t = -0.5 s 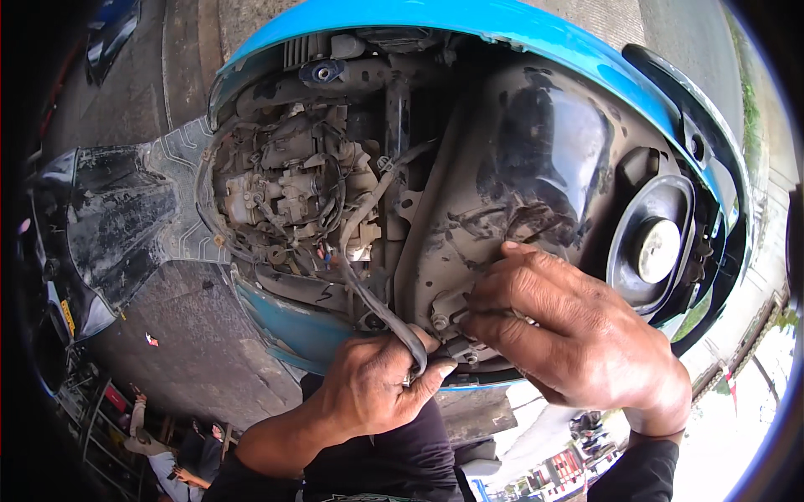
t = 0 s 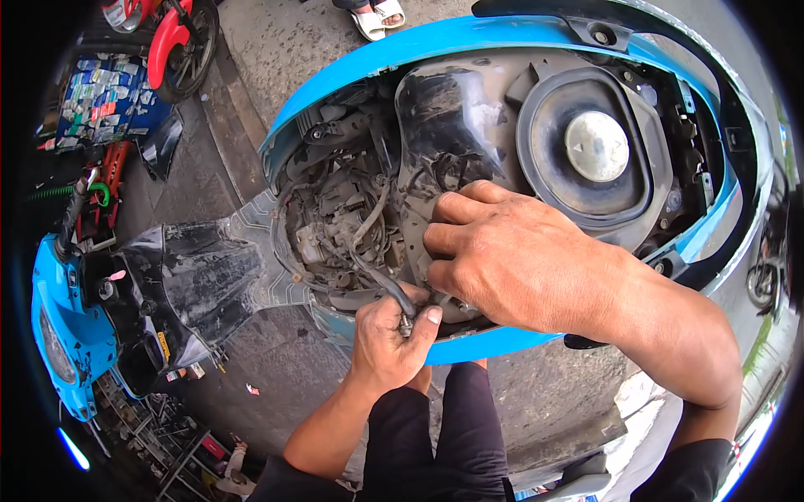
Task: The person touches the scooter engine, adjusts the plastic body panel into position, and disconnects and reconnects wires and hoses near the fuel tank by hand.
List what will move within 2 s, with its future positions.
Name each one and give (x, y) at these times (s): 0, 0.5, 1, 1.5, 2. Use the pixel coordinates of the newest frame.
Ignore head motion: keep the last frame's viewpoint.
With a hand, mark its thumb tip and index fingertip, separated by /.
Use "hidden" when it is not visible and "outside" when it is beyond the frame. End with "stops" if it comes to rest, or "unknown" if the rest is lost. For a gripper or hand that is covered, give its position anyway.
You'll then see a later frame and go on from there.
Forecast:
left hand: (442, 307)/(426, 301) (442, 297)/(425, 299) (447, 298)/(434, 288) (430, 305)/(407, 297) (437, 306)/(415, 302)
right hand: (462, 291)/(458, 274) (463, 278)/(448, 264) (463, 277)/(452, 260) (457, 253)/(449, 244) (456, 171)/(453, 155)

